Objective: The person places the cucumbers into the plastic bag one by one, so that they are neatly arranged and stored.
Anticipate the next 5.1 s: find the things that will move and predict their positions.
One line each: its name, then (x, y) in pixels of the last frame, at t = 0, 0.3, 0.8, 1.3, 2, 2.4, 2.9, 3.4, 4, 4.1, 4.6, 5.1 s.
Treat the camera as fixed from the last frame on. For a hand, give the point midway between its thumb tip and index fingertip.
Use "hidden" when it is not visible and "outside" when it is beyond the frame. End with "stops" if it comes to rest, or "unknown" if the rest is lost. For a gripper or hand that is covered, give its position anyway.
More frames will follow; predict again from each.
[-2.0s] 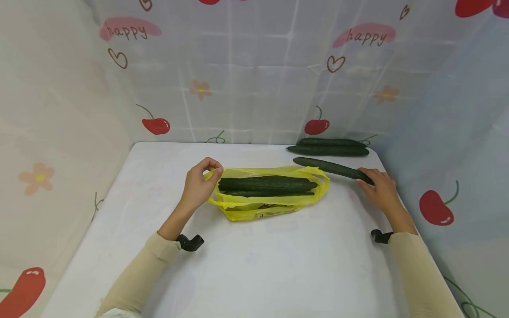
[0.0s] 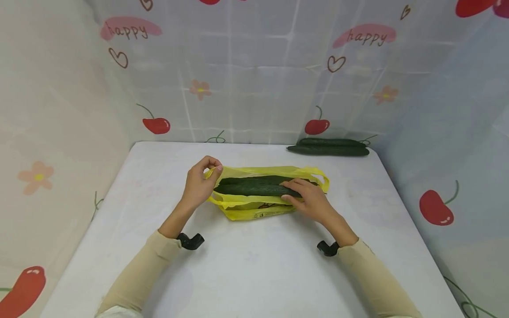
right hand: (284, 192) (284, 191) (283, 190) (282, 189) (302, 184) (309, 184) (321, 180) (326, 178) (350, 162) (348, 161) (348, 155) (347, 154)

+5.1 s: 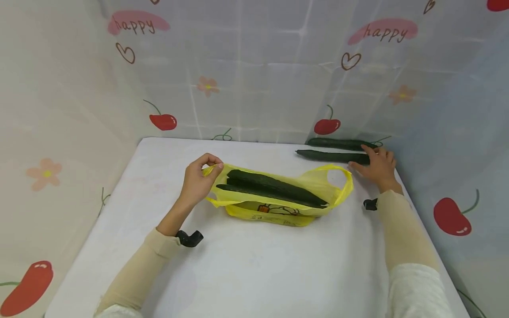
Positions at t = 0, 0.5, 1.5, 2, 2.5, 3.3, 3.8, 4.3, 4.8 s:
long dark green cucumber: (339, 157) (340, 164) (337, 156) (302, 170) (280, 190) stops
right hand: (358, 156) (356, 164) (363, 170) (333, 177) (303, 196) (290, 193) (289, 193) (297, 195) (315, 192)

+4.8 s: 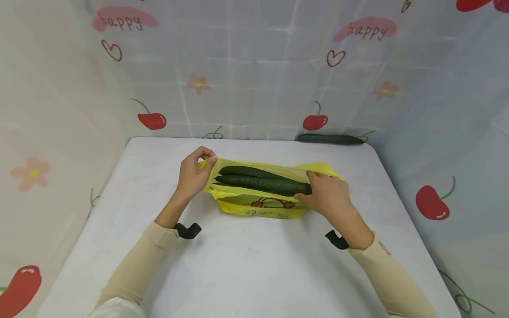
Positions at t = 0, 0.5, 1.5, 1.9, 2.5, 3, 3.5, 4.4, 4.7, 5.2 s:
long dark green cucumber: (330, 139) (330, 139) (330, 139) (330, 139) (332, 138) (333, 147) (335, 151) (329, 138) (309, 145) (280, 173)
right hand: (306, 185) (312, 193) (334, 144) (343, 151) (338, 143) (342, 148) (342, 153) (341, 149) (323, 156) (290, 179)

